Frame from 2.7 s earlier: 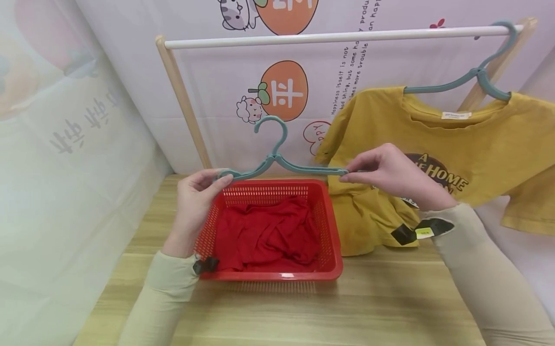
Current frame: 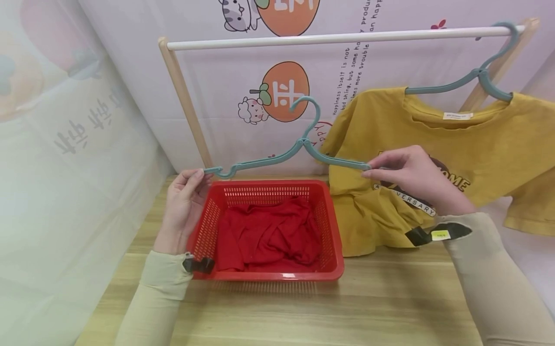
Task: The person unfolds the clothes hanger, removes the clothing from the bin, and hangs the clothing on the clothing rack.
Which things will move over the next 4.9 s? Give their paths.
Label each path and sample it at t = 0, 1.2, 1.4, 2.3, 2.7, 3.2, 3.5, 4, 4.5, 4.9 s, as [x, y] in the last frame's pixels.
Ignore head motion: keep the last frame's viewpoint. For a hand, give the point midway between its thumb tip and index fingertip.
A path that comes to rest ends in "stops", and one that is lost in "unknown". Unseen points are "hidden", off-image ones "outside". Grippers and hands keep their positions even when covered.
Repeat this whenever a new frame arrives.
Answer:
teal folding clothes hanger: [303, 141] [315, 156] [317, 159] [327, 166] [334, 164] [347, 158] [342, 161] [341, 163] [344, 165] [346, 165]
left hand: [207, 172] [218, 177] [219, 179] [231, 189] [244, 181] [259, 195] [261, 202] [252, 214] [253, 211] [255, 197]
right hand: [370, 173] [322, 156] [323, 158] [335, 164] [344, 162] [354, 156] [352, 158] [349, 161] [353, 162] [354, 162]

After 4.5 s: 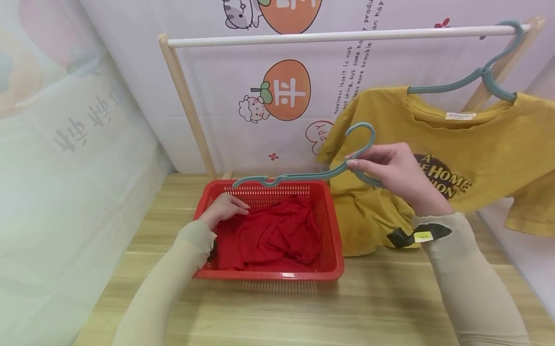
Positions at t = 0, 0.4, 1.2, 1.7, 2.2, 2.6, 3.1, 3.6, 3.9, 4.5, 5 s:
teal folding clothes hanger: [346, 164] [347, 164] [360, 160] [366, 159] [352, 163] [341, 161] [327, 167] [331, 159] [335, 156] [315, 166] [321, 164]
red T-shirt: [268, 234] [268, 233] [264, 225] [263, 223] [264, 221] [267, 219] [273, 220] [273, 219] [269, 215] [276, 218] [276, 219]
left hand: [254, 210] [255, 196] [249, 172] [249, 164] [259, 160] [269, 161] [286, 165] [284, 165] [273, 166] [297, 171] [300, 175]
right hand: [355, 162] [355, 162] [369, 157] [374, 157] [360, 160] [350, 157] [335, 162] [340, 156] [344, 154] [326, 163] [331, 161]

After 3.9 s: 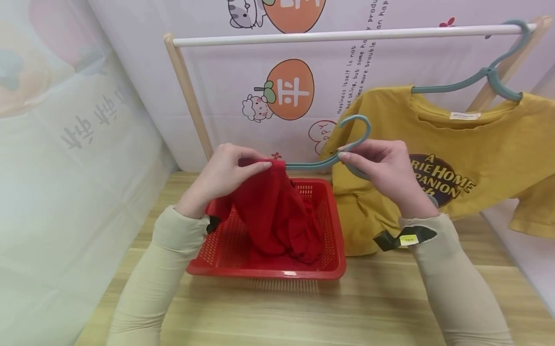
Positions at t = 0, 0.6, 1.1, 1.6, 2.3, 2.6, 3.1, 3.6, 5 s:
teal folding clothes hanger: [338, 156] [318, 165] [324, 163] [315, 164] [304, 152] [298, 144] [302, 152] [302, 156] [278, 157]
red T-shirt: [272, 213] [278, 215] [279, 216] [277, 216] [274, 211] [273, 208] [274, 212] [275, 214] [283, 210]
left hand: [276, 165] [300, 170] [303, 174] [311, 172] [296, 165] [289, 159] [290, 168] [290, 170] [272, 172]
right hand: [347, 153] [329, 162] [334, 160] [326, 161] [335, 162] [327, 187] [315, 173] [306, 184] [361, 172]

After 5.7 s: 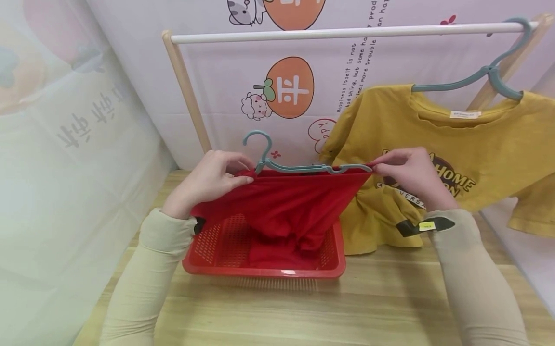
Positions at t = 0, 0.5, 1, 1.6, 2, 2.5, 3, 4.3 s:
teal folding clothes hanger: [263, 161] [270, 157] [284, 151] [282, 145] [288, 146] [299, 138] [297, 140] [319, 93]
red T-shirt: [284, 210] [286, 206] [286, 207] [289, 210] [288, 211] [290, 210] [289, 210] [309, 187]
left hand: [258, 176] [261, 171] [274, 165] [272, 161] [278, 161] [263, 157] [268, 161] [229, 138]
right hand: [378, 164] [374, 159] [345, 156] [337, 162] [325, 166] [335, 160] [335, 160] [402, 135]

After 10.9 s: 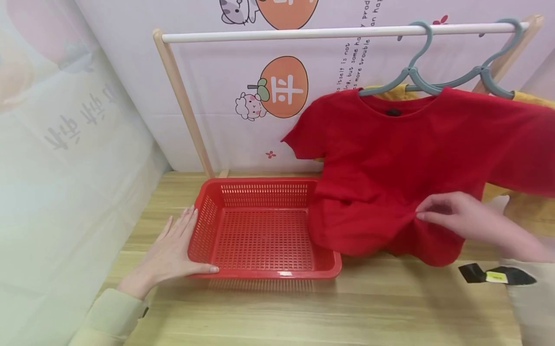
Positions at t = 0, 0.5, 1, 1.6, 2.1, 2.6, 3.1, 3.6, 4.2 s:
red T-shirt: [395, 170] [391, 171] [391, 171] [391, 170] [402, 169] [411, 168] [413, 168] [399, 168] [399, 168]
right hand: [421, 217] [371, 212] [331, 193] [332, 190] [357, 160] [373, 137] [375, 141] [353, 163] unknown

